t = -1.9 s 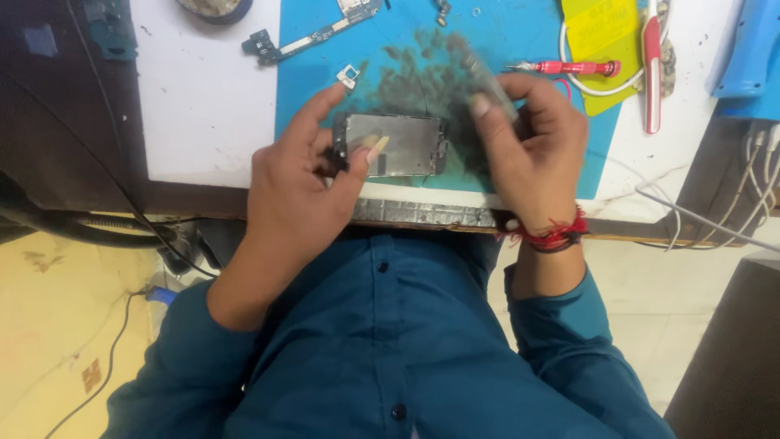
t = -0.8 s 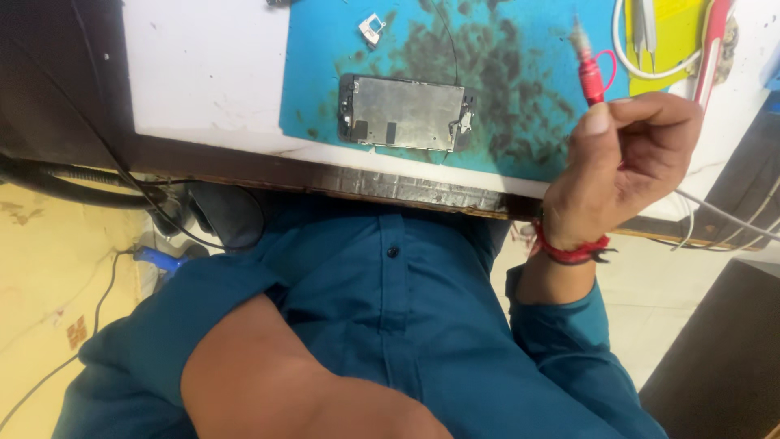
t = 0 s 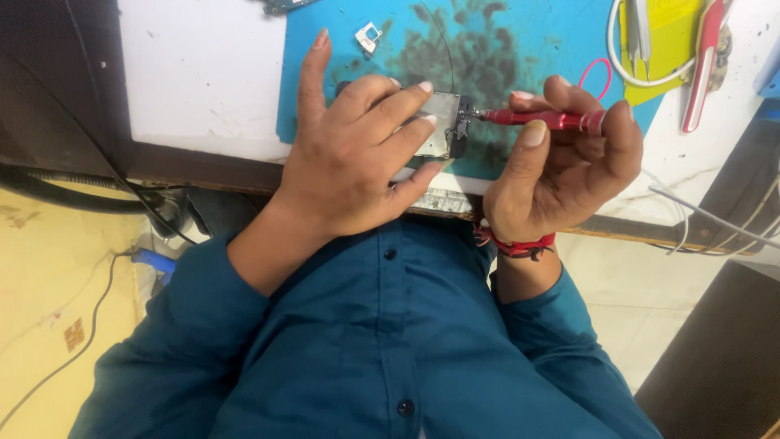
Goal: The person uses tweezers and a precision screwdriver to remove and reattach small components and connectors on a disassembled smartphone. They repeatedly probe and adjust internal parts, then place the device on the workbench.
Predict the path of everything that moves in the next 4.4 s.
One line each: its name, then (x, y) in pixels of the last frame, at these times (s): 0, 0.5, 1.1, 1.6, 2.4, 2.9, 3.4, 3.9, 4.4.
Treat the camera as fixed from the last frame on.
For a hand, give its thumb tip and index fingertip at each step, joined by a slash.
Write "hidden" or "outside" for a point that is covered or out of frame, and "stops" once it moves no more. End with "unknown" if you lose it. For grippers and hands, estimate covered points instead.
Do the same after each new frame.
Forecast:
phone screen assembly: (420, 123) (406, 99) (401, 87) (376, 76) (335, 41) (303, 25) (325, 15) (316, 2) outside
red precision screwdriver: (542, 119) (517, 88) (519, 26) outside outside outside outside outside hidden
left hand: (428, 163)/(424, 125) (419, 145)/(410, 100) (418, 134)/(408, 90) (392, 131)/(382, 81) (372, 107)/(351, 29) (316, 52)/(314, 32) (362, 70)/(344, 23) (358, 86)/(327, 8) (345, 64)/outside
right hand: (536, 126)/(619, 112) (505, 105)/(580, 78) (519, 61)/(559, 1) (529, 34)/outside outside outside outside (567, 3)/outside unknown

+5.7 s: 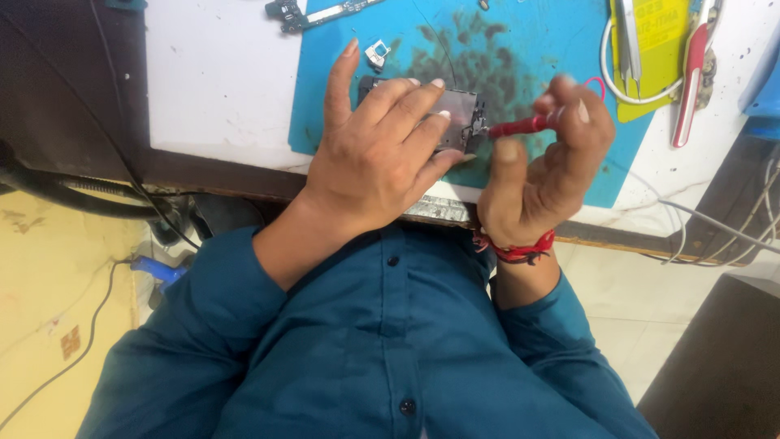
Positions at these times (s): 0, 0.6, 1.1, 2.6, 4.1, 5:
phone screen assembly: (422, 117) (422, 107) (419, 107) (418, 105) (443, 123) (446, 122)
red precision screwdriver: (530, 124) (567, 113) (547, 111) (589, 101) (593, 107) (509, 152)
left hand: (449, 156)/(436, 122) (447, 145)/(438, 138) (445, 145)/(435, 139) (439, 135)/(443, 117) (454, 164)/(450, 99) (456, 160)/(447, 110)
right hand: (523, 140)/(580, 113) (585, 124)/(649, 108) (558, 123)/(625, 103) (614, 104)/(694, 80) (536, 100)/(560, 82) (483, 141)/(491, 123)

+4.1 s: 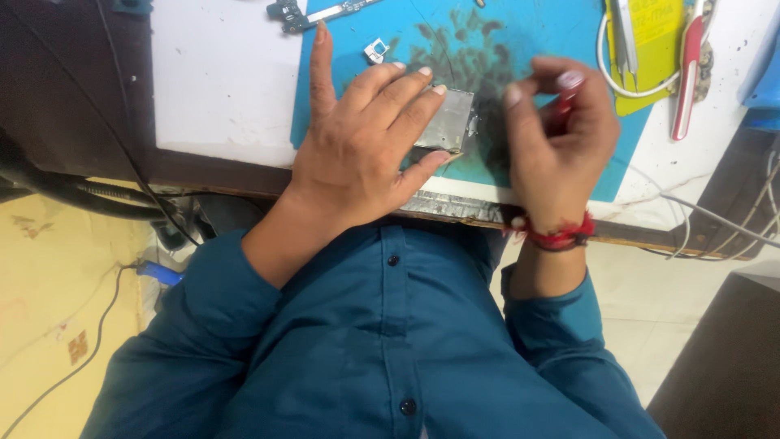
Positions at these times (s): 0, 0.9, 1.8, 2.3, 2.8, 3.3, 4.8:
phone screen assembly: (427, 117) (430, 117) (433, 123) (416, 118) (416, 126) (376, 119) (422, 120)
red precision screwdriver: (564, 100) (489, 144) (516, 132) (466, 152) (513, 168) (476, 148) (536, 162)
small black flex cable: hidden (504, 80) (501, 85) (518, 48) stops
left hand: (438, 156)/(431, 95) (441, 152)/(431, 106) (439, 157)/(434, 100) (407, 173)/(392, 110) (412, 191)/(408, 132) (389, 152)/(373, 75) (409, 151)/(416, 121)
right hand: (513, 95)/(534, 78) (465, 134)/(470, 117) (512, 119)/(510, 88) (436, 162)/(460, 105) (436, 182)/(468, 149) (468, 139)/(468, 128) (485, 139)/(493, 122)

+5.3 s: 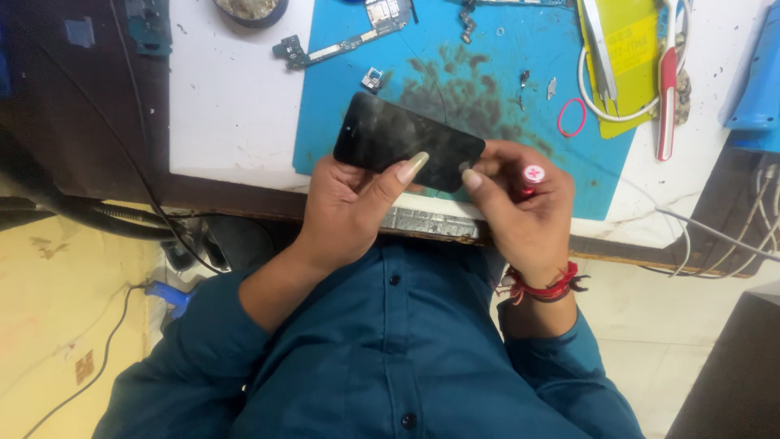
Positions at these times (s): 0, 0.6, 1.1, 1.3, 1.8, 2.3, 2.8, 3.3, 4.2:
phone screen assembly: (408, 143) (334, 124) (347, 127) (367, 133) (432, 147) (377, 118) (381, 123) (378, 118) (369, 115)
red precision screwdriver: (531, 179) (505, 173) (514, 143) (595, 92) (543, 219) (592, 157) (560, 143) (545, 127) (549, 132)
left hand: (406, 168)/(421, 153) (342, 143)/(354, 125) (349, 150)/(362, 133) (368, 159)/(384, 146) (408, 199)/(388, 100) (379, 128)/(393, 105) (388, 150)/(396, 107) (388, 150)/(394, 97) (383, 149)/(389, 92)
right hand: (475, 179)/(477, 149) (471, 152)/(479, 130) (487, 139)/(492, 122) (571, 82)/(574, 76) (505, 169)/(503, 167) (553, 166)/(540, 154) (607, 150)/(701, 113) (591, 127)/(679, 87) (590, 133)/(698, 100)

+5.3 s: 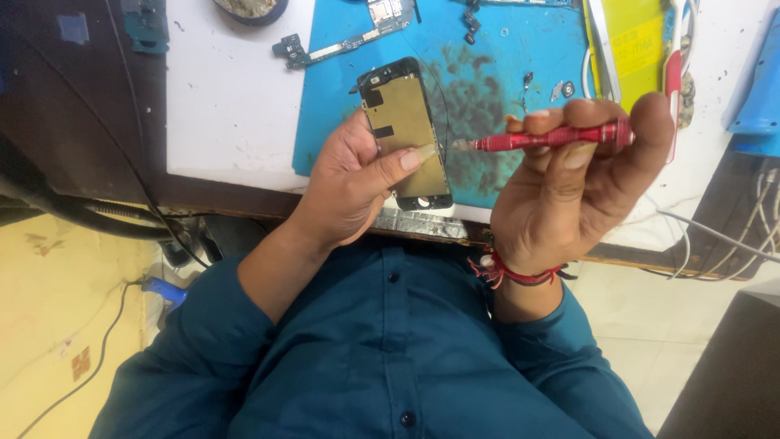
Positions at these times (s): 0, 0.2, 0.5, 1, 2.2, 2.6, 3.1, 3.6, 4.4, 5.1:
phone screen assembly: (405, 133) (401, 131) (401, 130) (403, 130) (394, 129) (396, 142) (401, 165) (401, 165) (401, 165) (440, 160)
red precision screwdriver: (542, 139) (536, 135) (535, 122) (540, 109) (569, 96) (561, 104) (551, 108) (551, 128) (569, 141) (561, 187)
left hand: (411, 157)/(417, 118) (410, 155)/(413, 112) (408, 152)/(414, 108) (413, 151)/(418, 107) (411, 148)/(412, 108) (408, 206)/(397, 125) (424, 236)/(441, 211) (451, 143)/(447, 125) (399, 192)/(409, 119) (430, 168)/(442, 150)
right hand: (580, 153)/(653, 110) (579, 136)/(645, 98) (587, 113)/(643, 75) (586, 108)/(649, 66) (607, 96)/(679, 66) (592, 106)/(658, 80) (579, 115)/(642, 87) (582, 131)/(646, 104) (594, 146)/(660, 127) (574, 194)/(657, 187)

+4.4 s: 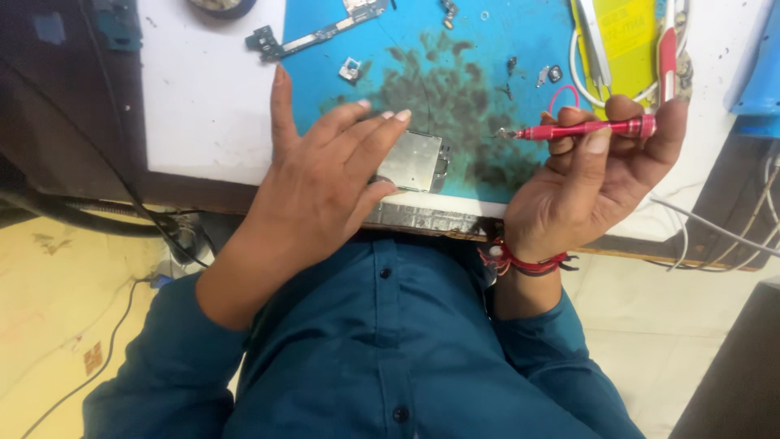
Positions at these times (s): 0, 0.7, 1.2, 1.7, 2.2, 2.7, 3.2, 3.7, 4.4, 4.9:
phone screen assembly: (400, 160) (436, 154) (449, 159) (464, 159) (458, 165) (472, 153) (471, 151) (460, 157) (438, 152) (420, 142)
red precision screwdriver: (575, 129) (567, 178) (551, 181) (512, 207) (502, 207) (531, 177) (565, 164) (608, 126) (592, 137) (475, 158)
left hand: (395, 188)/(402, 111) (426, 162)/(438, 143) (461, 169)/(458, 148) (460, 172)/(460, 151) (453, 165)/(456, 149) (463, 162)/(467, 146) (470, 161)/(468, 143) (476, 149)/(472, 117) (457, 82)/(470, 39) (394, 183)/(389, 163)
right hand: (602, 134)/(674, 111) (581, 186)/(671, 176) (561, 191)/(646, 186) (502, 203)/(555, 235) (503, 194)/(512, 205) (551, 204)/(590, 189) (588, 172)/(686, 159) (643, 136)/(722, 110) (623, 145)/(696, 125) (439, 181)/(475, 121)

